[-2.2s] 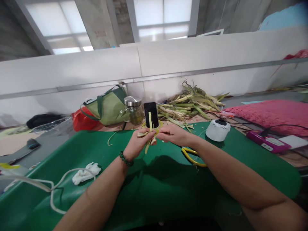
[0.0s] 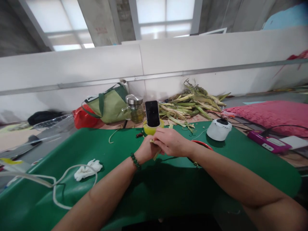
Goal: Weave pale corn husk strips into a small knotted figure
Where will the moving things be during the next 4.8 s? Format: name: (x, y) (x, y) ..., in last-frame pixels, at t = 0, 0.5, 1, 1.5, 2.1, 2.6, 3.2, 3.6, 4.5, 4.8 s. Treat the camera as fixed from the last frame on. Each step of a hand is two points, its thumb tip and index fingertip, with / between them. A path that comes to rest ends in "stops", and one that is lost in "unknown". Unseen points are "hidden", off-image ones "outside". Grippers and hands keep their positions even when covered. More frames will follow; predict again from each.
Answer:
pale knotted corn husk strips: (154, 142) (158, 137) (159, 139) (158, 148) (160, 140) (160, 136) (160, 136) (159, 136) (157, 147) (158, 131)
right hand: (154, 141)/(156, 145) (157, 134)/(159, 138) (155, 139)/(162, 140) (154, 144)/(160, 146) (158, 129)/(156, 132) (162, 135)/(173, 136) (165, 133)/(176, 134) (166, 133)/(177, 134) (150, 142)/(154, 147) (162, 125)/(160, 120)

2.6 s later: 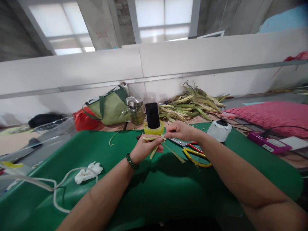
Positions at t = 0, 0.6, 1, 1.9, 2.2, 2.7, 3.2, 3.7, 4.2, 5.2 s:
pale knotted corn husk strips: (160, 138) (160, 138) (160, 138) (157, 148) (158, 133) (156, 132) (157, 134) (157, 136) (156, 136) (159, 143)
left hand: (166, 139)/(164, 141) (164, 139)/(162, 143) (164, 140)/(162, 143) (166, 144)/(164, 150) (160, 134)/(161, 136) (154, 136)/(150, 117) (156, 138)/(152, 116) (161, 137)/(160, 139) (161, 135)/(161, 138) (164, 146)/(162, 146)
right hand: (163, 137)/(173, 137) (165, 135)/(176, 136) (166, 135)/(177, 135) (150, 144)/(154, 148) (162, 127)/(160, 122) (158, 137)/(156, 132) (158, 133)/(159, 135) (161, 140)/(161, 140) (167, 124)/(164, 124) (162, 143)/(166, 145)

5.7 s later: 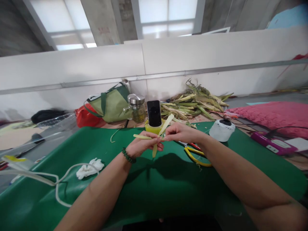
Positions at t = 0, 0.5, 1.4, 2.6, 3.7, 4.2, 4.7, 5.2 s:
pale knotted corn husk strips: (158, 137) (157, 136) (156, 136) (153, 127) (152, 129) (151, 129) (149, 128) (158, 130)
left hand: (165, 139)/(164, 143) (165, 137)/(162, 140) (163, 138)/(161, 140) (157, 125)/(158, 129) (157, 130)/(154, 131) (156, 128)/(153, 133) (155, 126)/(152, 132) (164, 135)/(164, 135)
right hand: (163, 139)/(173, 141) (166, 136)/(175, 137) (169, 135)/(177, 137) (152, 135)/(155, 140) (156, 133)/(160, 139) (159, 132)/(166, 139) (160, 134)/(166, 139) (156, 129)/(161, 133)

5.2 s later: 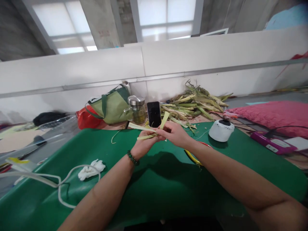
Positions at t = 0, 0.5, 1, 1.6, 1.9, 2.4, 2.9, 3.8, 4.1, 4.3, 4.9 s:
pale knotted corn husk strips: (158, 132) (161, 134) (156, 132) (155, 132) (148, 128) (154, 129) (152, 129) (153, 131) (157, 135) (160, 137) (157, 136)
left hand: (164, 136)/(164, 136) (154, 137)/(165, 136) (164, 133)/(161, 136) (161, 134)/(157, 137) (154, 125)/(152, 128) (159, 128)/(157, 128) (157, 127)/(154, 127) (159, 131)/(157, 142) (161, 137)/(158, 147) (165, 144)/(164, 150) (160, 130)/(158, 143)
right hand: (156, 130)/(161, 134) (160, 131)/(165, 135) (159, 135)/(157, 131) (161, 135)/(159, 131) (164, 119)/(165, 126) (150, 139)/(154, 145) (149, 142)/(157, 149) (161, 129)/(163, 130) (158, 134)/(157, 129) (157, 137)/(161, 139) (157, 141)/(152, 142)

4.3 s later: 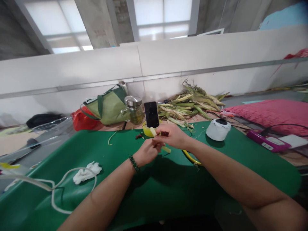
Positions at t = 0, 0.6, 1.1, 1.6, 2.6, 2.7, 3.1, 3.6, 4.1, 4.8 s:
pale knotted corn husk strips: (157, 138) (154, 137) (152, 132) (152, 131) (148, 131) (149, 132) (151, 131) (152, 130) (154, 131) (151, 130)
left hand: (163, 144)/(162, 150) (157, 131)/(155, 144) (158, 132)/(160, 131) (159, 132)/(162, 135) (155, 130)/(156, 131) (156, 131)/(157, 132) (158, 134)/(161, 134) unknown
right hand: (153, 138)/(158, 139) (154, 142)/(149, 142) (152, 135)/(154, 136) (155, 135)/(157, 129) (152, 141)/(152, 139) (152, 139)/(151, 140) (153, 134)/(157, 136) (155, 132)/(160, 135) (157, 132)/(161, 134) (153, 132)/(157, 136)

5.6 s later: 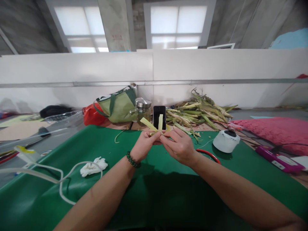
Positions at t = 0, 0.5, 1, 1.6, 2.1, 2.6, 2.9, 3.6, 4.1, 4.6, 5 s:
pale knotted corn husk strips: (159, 132) (163, 133) (166, 135) (163, 133) (165, 133) (165, 137) (163, 135) (160, 132) (159, 130) (161, 131) (163, 133)
left hand: (166, 132)/(167, 133) (169, 138)/(170, 141) (173, 143)/(173, 144) (169, 136)/(167, 137) (169, 138)/(166, 139) (169, 140)/(167, 142) (167, 136)/(166, 136) (165, 132)/(163, 134) (163, 131)/(161, 131) (163, 132)/(156, 132) (166, 134)/(161, 134)
right hand: (163, 139)/(160, 141) (167, 129)/(171, 135) (165, 133)/(168, 138) (166, 136)/(169, 122) (171, 130)/(175, 119) (168, 136)/(167, 139) (165, 142)/(159, 140) (161, 138)/(166, 135) (162, 138)/(168, 134) (167, 140)/(160, 141) (166, 133)/(163, 136)

